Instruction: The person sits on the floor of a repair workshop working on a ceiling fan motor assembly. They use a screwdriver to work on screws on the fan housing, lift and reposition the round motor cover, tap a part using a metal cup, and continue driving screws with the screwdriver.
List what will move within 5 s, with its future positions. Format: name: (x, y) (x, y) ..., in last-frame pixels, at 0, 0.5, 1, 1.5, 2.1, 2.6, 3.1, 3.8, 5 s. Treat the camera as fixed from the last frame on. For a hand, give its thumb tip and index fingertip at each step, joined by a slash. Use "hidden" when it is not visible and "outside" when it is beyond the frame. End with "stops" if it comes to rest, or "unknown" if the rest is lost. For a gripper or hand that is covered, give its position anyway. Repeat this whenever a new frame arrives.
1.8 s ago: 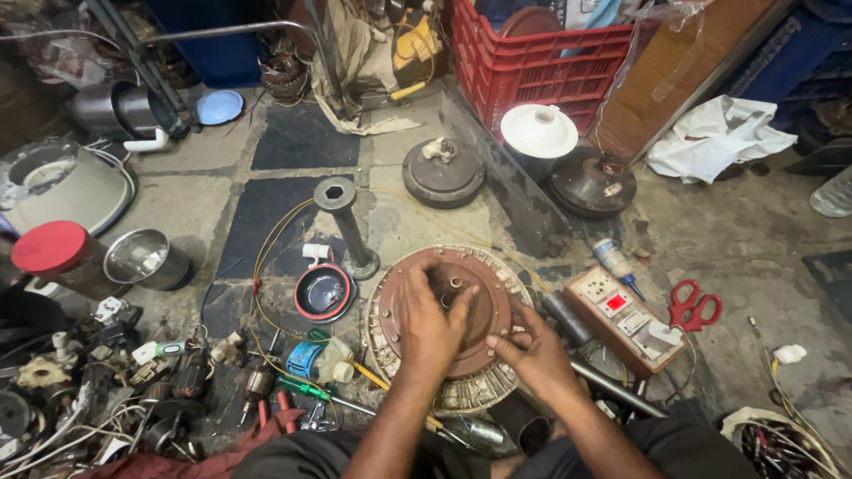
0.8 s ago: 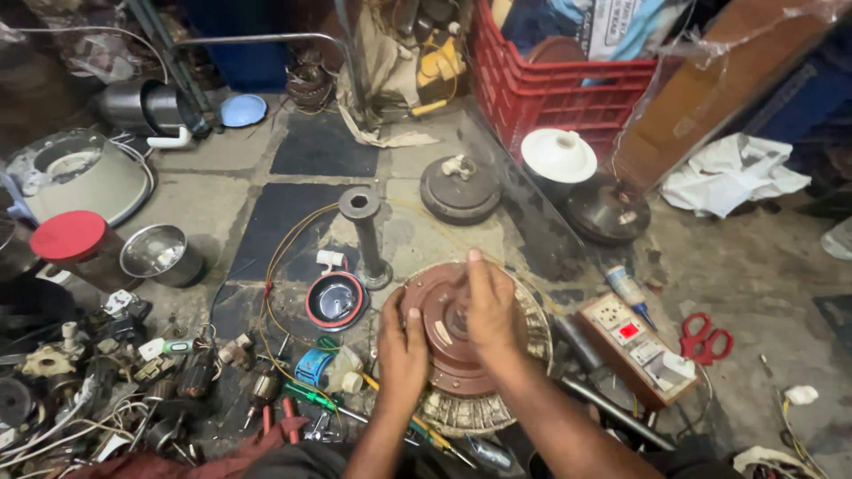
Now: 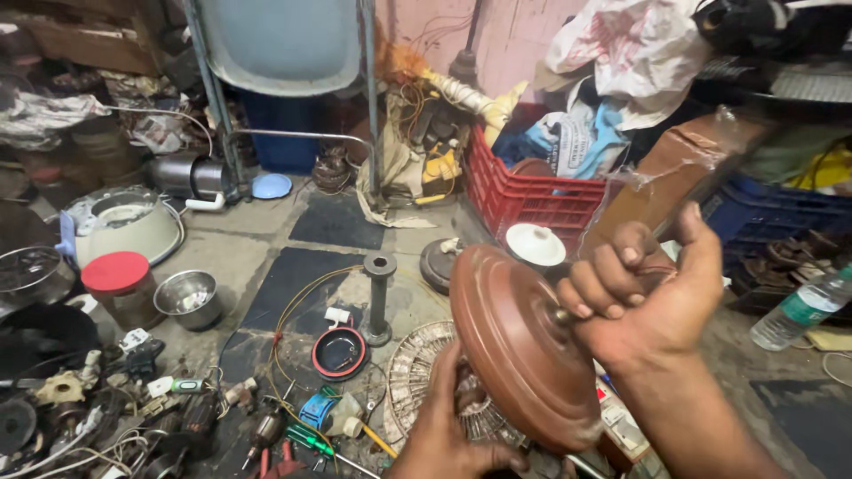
reddish-brown round fan motor housing: (524, 347) (541, 412) (515, 408) (503, 384) (470, 381) (462, 373) stops
left hand: (526, 470)/(464, 331) (524, 392)/(544, 340) (510, 412)/(528, 415) (417, 386)/(429, 360) (434, 350)/(436, 336) (415, 354)/(424, 347) stops
right hand: (696, 207)/(641, 265) (757, 225)/(698, 306) (593, 259)/(561, 326) (557, 300)/(529, 348) (504, 325)/(487, 361) (504, 342)/(484, 343) (477, 367)/(487, 352) (479, 375)/(479, 347) (483, 374)/(479, 353)

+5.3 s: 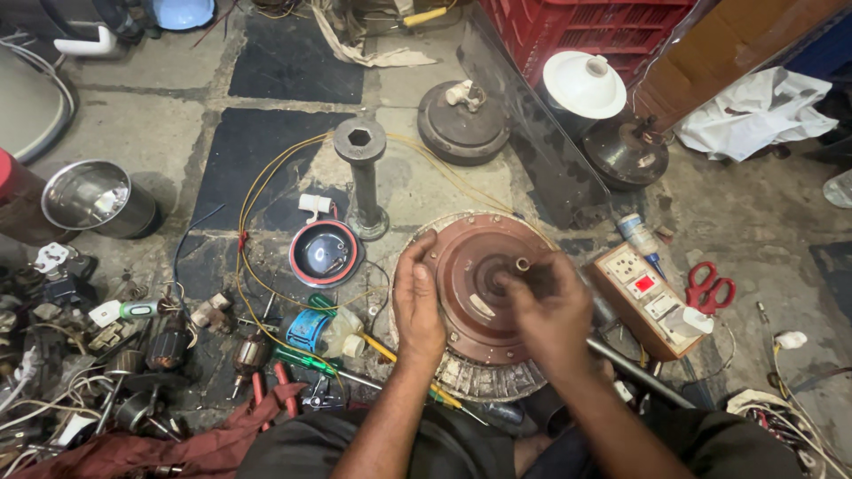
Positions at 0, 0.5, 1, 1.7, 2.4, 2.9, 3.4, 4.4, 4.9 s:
screwdriver with dark green handle and yellow-sleeved shaft: hidden hidden hidden hidden (619, 218) (612, 215) (592, 210) (596, 211) (599, 205)
left hand: (419, 265)/(431, 239) (514, 285)/(511, 253) (500, 271)/(500, 243) (511, 269)/(484, 252) (512, 272)/(492, 262) (501, 278)/(510, 249) (501, 274)/(498, 258) (507, 275)/(512, 248) (521, 272)/(503, 249)
right hand: (504, 277)/(518, 258) (638, 308)/(646, 296) (528, 368)/(526, 345) (507, 336)/(514, 322) (639, 211)/(665, 159) (628, 201)/(655, 144) (595, 195)/(612, 145) (603, 218)/(604, 141) (598, 190)/(622, 121)

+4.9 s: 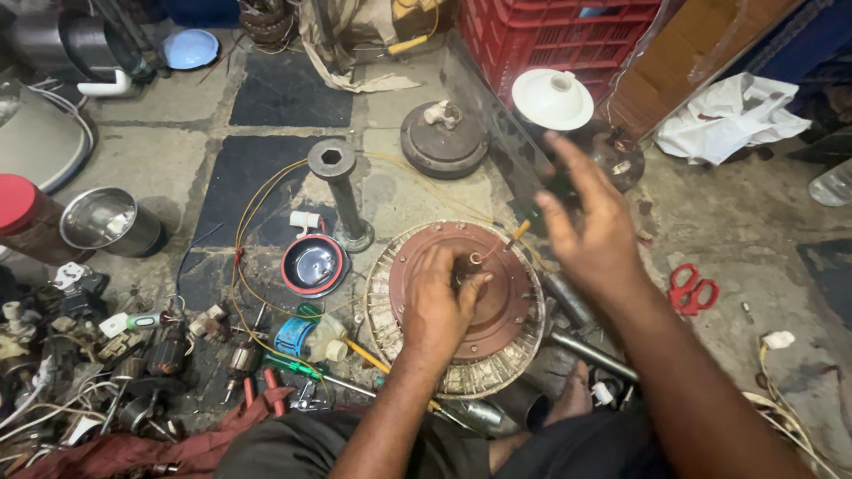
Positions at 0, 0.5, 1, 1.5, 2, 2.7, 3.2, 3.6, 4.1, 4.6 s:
screwdriver with dark green handle and yellow-sleeved shaft: (539, 210) (531, 211) (586, 232) (604, 248) (580, 274) (567, 298) (565, 302) (550, 299) (549, 296) (592, 291)
left hand: (484, 277)/(466, 255) (475, 280)/(467, 262) (474, 279)/(474, 255) (477, 293)/(452, 219) (473, 287)/(450, 234) (484, 277)/(464, 258) (477, 277)/(471, 265) (473, 287)/(473, 249) (483, 278)/(459, 263) (490, 281)/(434, 231)
right hand: (539, 197)/(550, 134) (533, 204)/(534, 150) (601, 221)/(632, 163) (622, 240)/(665, 187) (591, 269)/(620, 207) (578, 294)/(598, 236) (547, 305)/(568, 247) (559, 305)/(569, 244) (545, 300)/(564, 253) (607, 295)/(637, 242)

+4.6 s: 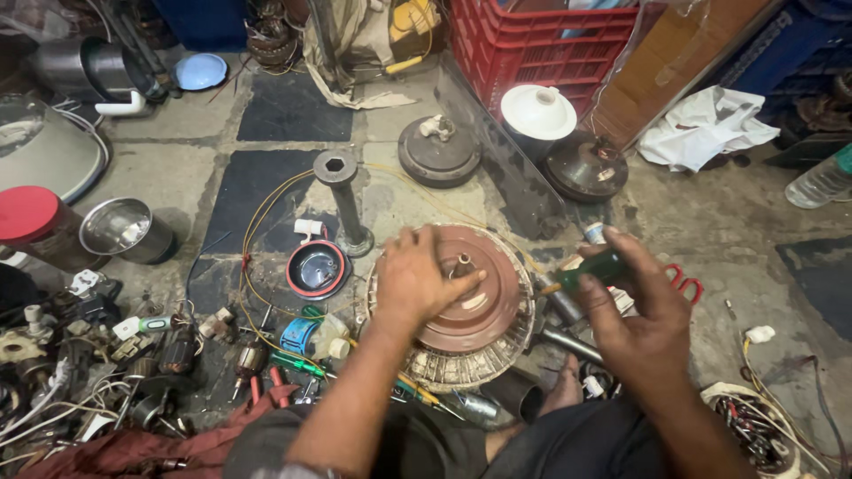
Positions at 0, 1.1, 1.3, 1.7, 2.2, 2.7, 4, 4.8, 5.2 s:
screwdriver with dark green handle and yellow-sleeved shaft: (571, 279) (538, 310) (526, 316) (520, 323) (509, 325) (504, 317) (530, 303) (510, 204) (504, 196)
left hand: (482, 279)/(429, 234) (478, 274)/(462, 260) (472, 276)/(467, 253) (477, 275)/(464, 263) (475, 278)/(474, 252) (485, 275)/(466, 248) (478, 274)/(470, 252) (482, 277)/(428, 220) (483, 278)/(431, 223)
right hand: (585, 284)/(608, 233) (557, 315)/(578, 261) (544, 321)/(563, 267) (537, 331)/(549, 274) (518, 335)/(525, 282) (517, 333)/(509, 289) (544, 315)/(548, 258) (520, 199)/(533, 145) (512, 184)/(514, 136)

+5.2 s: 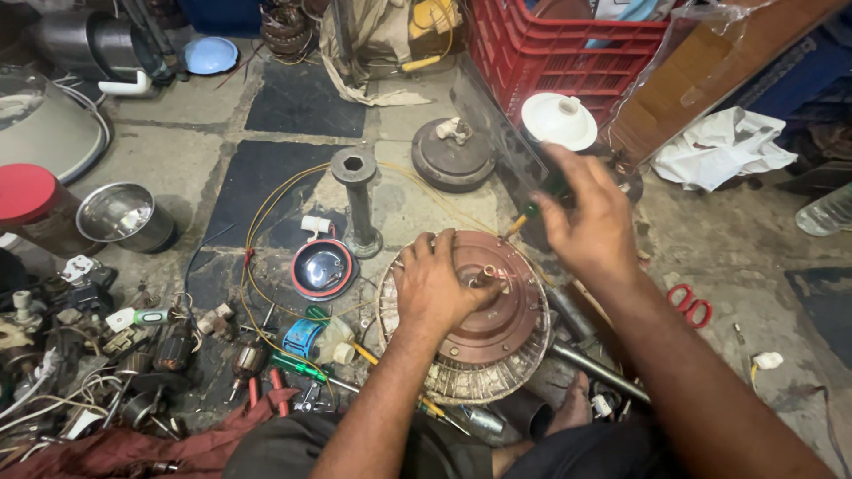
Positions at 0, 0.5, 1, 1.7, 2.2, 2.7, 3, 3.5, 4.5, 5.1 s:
screwdriver with dark green handle and yellow-sleeved shaft: (534, 209) (543, 213) (534, 219) (522, 211) (528, 206) (524, 203) (531, 210) (534, 212) (603, 308) (552, 358)
left hand: (500, 291)/(448, 230) (499, 294)/(448, 233) (501, 292)/(447, 232) (499, 296)/(451, 233) (487, 285)/(489, 258) (484, 285)/(487, 266) (488, 283)/(487, 269) (497, 287)/(490, 258) (502, 285)/(488, 257) (506, 275)/(467, 269)
right hand: (542, 197)/(550, 147) (560, 211)/(570, 162) (548, 217)/(552, 165) (523, 204)/(526, 159) (523, 202)/(540, 149) (513, 210)/(529, 158) (541, 207)/(534, 174) (541, 215)/(537, 179) (608, 275)/(628, 243) (521, 316)/(529, 295)

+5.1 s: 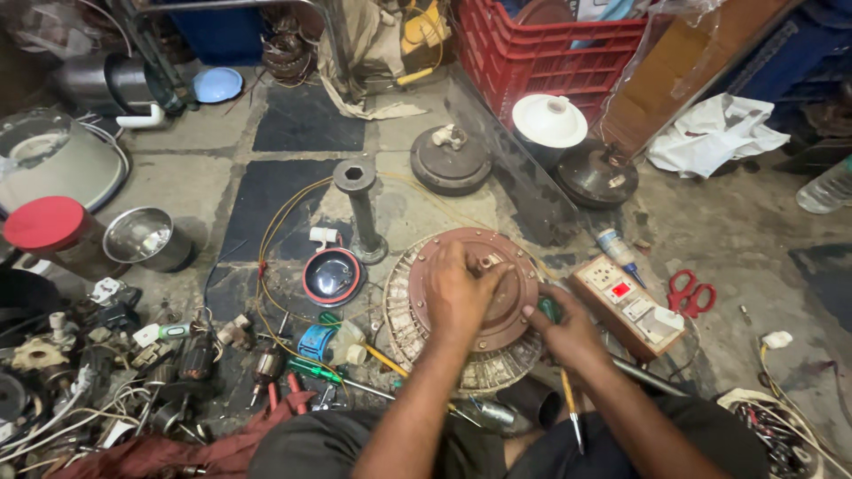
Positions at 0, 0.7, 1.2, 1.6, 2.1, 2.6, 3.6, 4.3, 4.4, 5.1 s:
screwdriver with dark green handle and yellow-sleeved shaft: (558, 349) (608, 296) (551, 325) (551, 325) (555, 322) (540, 321) (560, 324) (578, 316) (578, 315) (563, 313)
left hand: (506, 270)/(468, 266) (494, 277)/(489, 250) (503, 275)/(480, 255) (494, 277)/(490, 264) (496, 276)/(490, 257) (491, 275)/(488, 256) (511, 296)/(473, 233) (507, 291)/(517, 260) (512, 288)/(517, 263) (517, 286)/(497, 271)
right hand: (525, 310)/(532, 289) (634, 276)/(654, 251) (560, 309)/(578, 284) (561, 306)/(580, 282) (566, 303)/(584, 275) (526, 320)/(533, 286) (585, 346)/(563, 297) (596, 327)/(585, 315) (595, 324)/(582, 315) (601, 329)/(570, 303)

